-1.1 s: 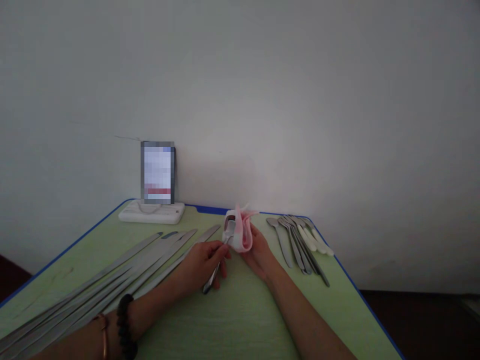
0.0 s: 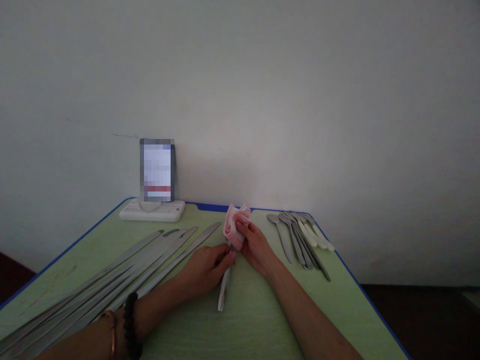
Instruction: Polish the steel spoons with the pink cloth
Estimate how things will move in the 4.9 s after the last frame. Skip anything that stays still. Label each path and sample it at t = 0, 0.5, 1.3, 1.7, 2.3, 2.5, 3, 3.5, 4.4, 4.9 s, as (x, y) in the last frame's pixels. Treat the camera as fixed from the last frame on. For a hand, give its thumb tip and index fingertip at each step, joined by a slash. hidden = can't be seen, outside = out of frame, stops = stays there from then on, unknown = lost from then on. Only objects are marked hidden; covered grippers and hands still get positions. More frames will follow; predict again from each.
steel spoon: (227, 271) (228, 270) (227, 253) (226, 252) (226, 252) (227, 257) (239, 241) (238, 232) stops
pink and white cloth: (235, 225) (235, 225) (239, 221) (238, 218) (236, 219) (235, 218) (253, 214) (239, 217) stops
left hand: (236, 253)/(229, 267) (235, 252)/(231, 265) (233, 249)/(230, 262) (231, 245)/(230, 258) (231, 247)/(228, 260) (233, 250)/(227, 262) (237, 275)/(241, 261) (243, 270)/(238, 273) (241, 263)/(232, 275) (237, 252)/(240, 256)
right hand: (236, 222)/(234, 217) (234, 223)/(232, 219) (241, 220)/(236, 215) (256, 211)/(238, 212) (238, 223)/(236, 219) (235, 225)/(234, 222) (249, 216)/(250, 216) (243, 218)/(239, 215) (242, 218)/(237, 216) (242, 219)/(236, 218)

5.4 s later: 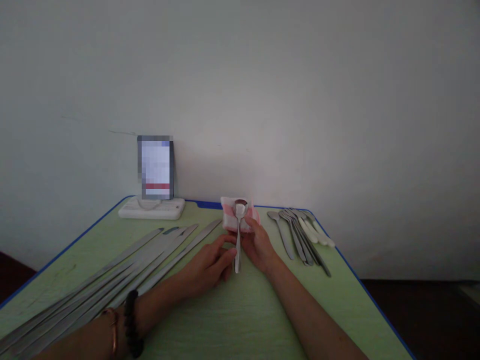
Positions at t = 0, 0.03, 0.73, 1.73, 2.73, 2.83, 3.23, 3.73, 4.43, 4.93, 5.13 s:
steel spoon: (239, 233) (239, 234) (242, 244) (240, 249) (235, 249) (233, 246) (239, 235) (236, 226) (228, 223) (236, 229) (239, 232)
pink and white cloth: (239, 214) (239, 214) (239, 214) (237, 215) (236, 215) (236, 215) (247, 212) (239, 215) (238, 217) (240, 223) (240, 225)
left hand: (238, 250)/(240, 247) (237, 250)/(240, 248) (237, 252)/(243, 250) (237, 267)/(243, 273) (239, 262)/(237, 273) (239, 266)/(236, 266) (232, 248)/(230, 248) (227, 238)/(226, 237) (227, 230)/(227, 229) (231, 240)/(234, 252) (234, 247)/(236, 259)
right hand: (244, 215)/(237, 212) (244, 214)/(237, 212) (241, 216)/(236, 213) (236, 221)/(236, 217) (236, 221)/(236, 217) (236, 220)/(235, 215) (268, 206)/(254, 208) (258, 207)/(246, 208) (245, 216)/(244, 212) (249, 218)/(247, 214) (254, 212)/(250, 213)

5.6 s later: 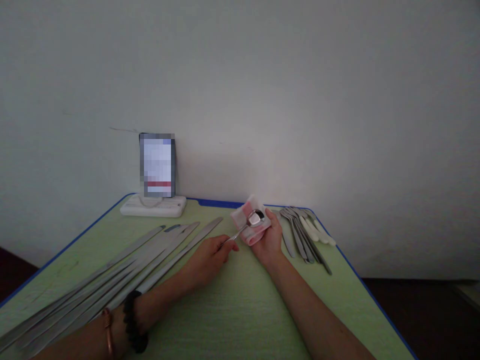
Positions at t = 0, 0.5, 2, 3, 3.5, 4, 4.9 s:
steel spoon: (242, 229) (240, 227) (240, 228) (245, 230) (244, 237) stops
pink and white cloth: (250, 220) (238, 224) stops
left hand: (233, 240)/(237, 252) (234, 239)/(233, 253) (229, 245)/(232, 257) (242, 257)/(248, 250) (244, 275)/(248, 272) (237, 280)/(247, 276) (233, 278)/(246, 278)
right hand: (265, 207)/(258, 209) (245, 214)/(243, 214) (248, 209)/(242, 212) (245, 211)/(239, 213) (241, 216)/(239, 213) stops

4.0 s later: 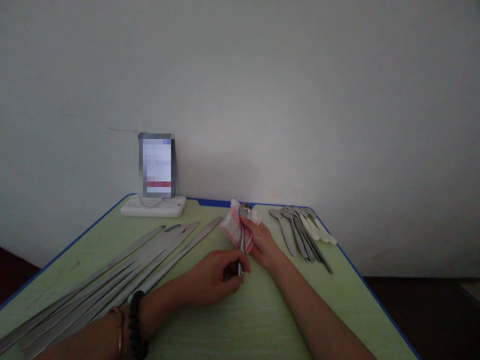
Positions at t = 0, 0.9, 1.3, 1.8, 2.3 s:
left hand: (238, 280)/(248, 275) (234, 278)/(247, 278) (233, 277)/(247, 279) (236, 264)/(245, 272) (236, 241)/(241, 248)
right hand: (241, 215)/(240, 213) (240, 215)/(240, 213) (241, 215)/(239, 212) (242, 214)/(241, 211) (250, 210)/(251, 209)

